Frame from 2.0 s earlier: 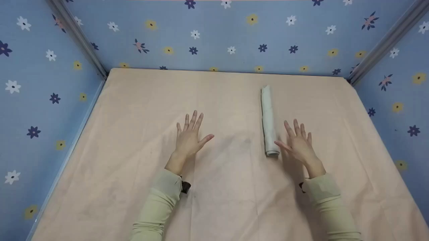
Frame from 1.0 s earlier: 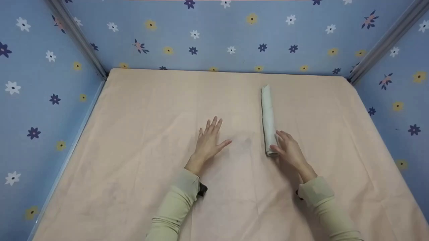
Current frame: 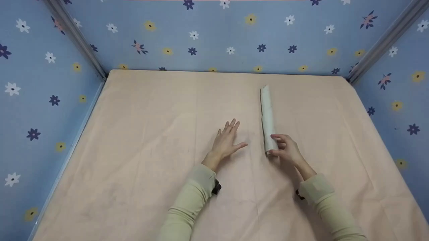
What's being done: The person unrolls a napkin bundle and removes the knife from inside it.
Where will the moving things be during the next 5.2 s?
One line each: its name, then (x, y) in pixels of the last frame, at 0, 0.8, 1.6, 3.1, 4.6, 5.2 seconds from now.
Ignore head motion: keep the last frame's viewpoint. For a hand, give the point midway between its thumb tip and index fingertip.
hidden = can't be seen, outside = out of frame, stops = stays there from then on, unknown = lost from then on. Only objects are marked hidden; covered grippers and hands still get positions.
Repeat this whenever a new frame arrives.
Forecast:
right hand: (265, 140) (266, 139) (268, 138) (271, 141) (276, 139) (279, 139)

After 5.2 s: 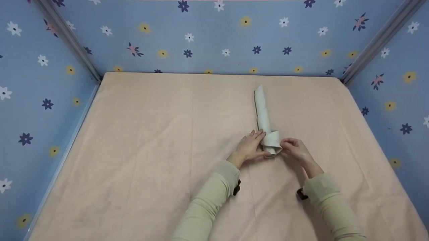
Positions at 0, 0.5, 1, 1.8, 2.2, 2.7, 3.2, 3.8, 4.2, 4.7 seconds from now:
right hand: (275, 140) (275, 139) (274, 136) (267, 138) (265, 138) (265, 140) (265, 140) (270, 137) (276, 136) (282, 137)

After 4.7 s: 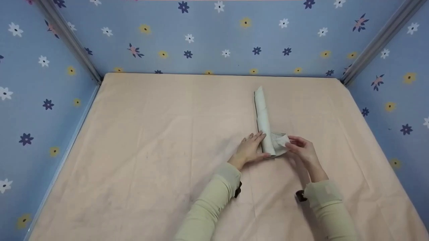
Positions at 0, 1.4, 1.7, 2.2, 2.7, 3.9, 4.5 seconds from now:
right hand: (282, 138) (294, 136) (288, 137) (281, 137) (276, 139) unknown

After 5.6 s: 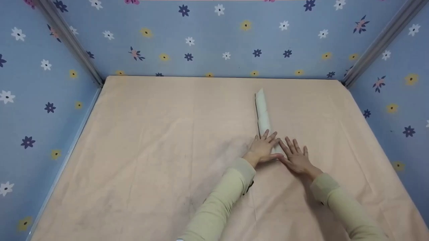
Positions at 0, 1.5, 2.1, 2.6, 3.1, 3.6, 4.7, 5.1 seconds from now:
pale green cloth napkin: (264, 125) (263, 126) (261, 127) (260, 127) (259, 127) (258, 128) stops

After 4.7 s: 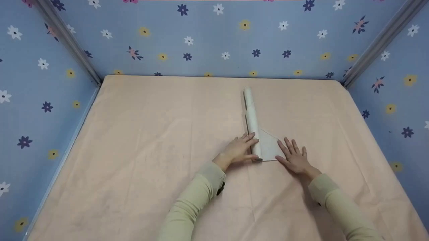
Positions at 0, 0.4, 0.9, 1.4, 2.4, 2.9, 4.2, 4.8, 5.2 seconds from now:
pale green cloth napkin: (255, 130) (254, 130) (253, 130) (253, 130) (251, 124) stops

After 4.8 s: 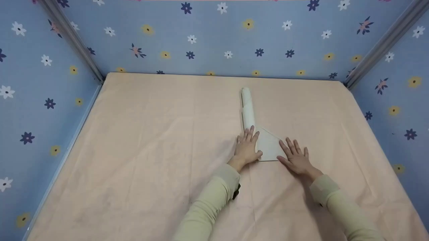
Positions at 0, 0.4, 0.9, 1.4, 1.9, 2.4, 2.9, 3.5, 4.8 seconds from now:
pale green cloth napkin: (251, 125) (250, 124) (251, 127) (250, 129) (250, 131) (250, 131) (249, 132) stops

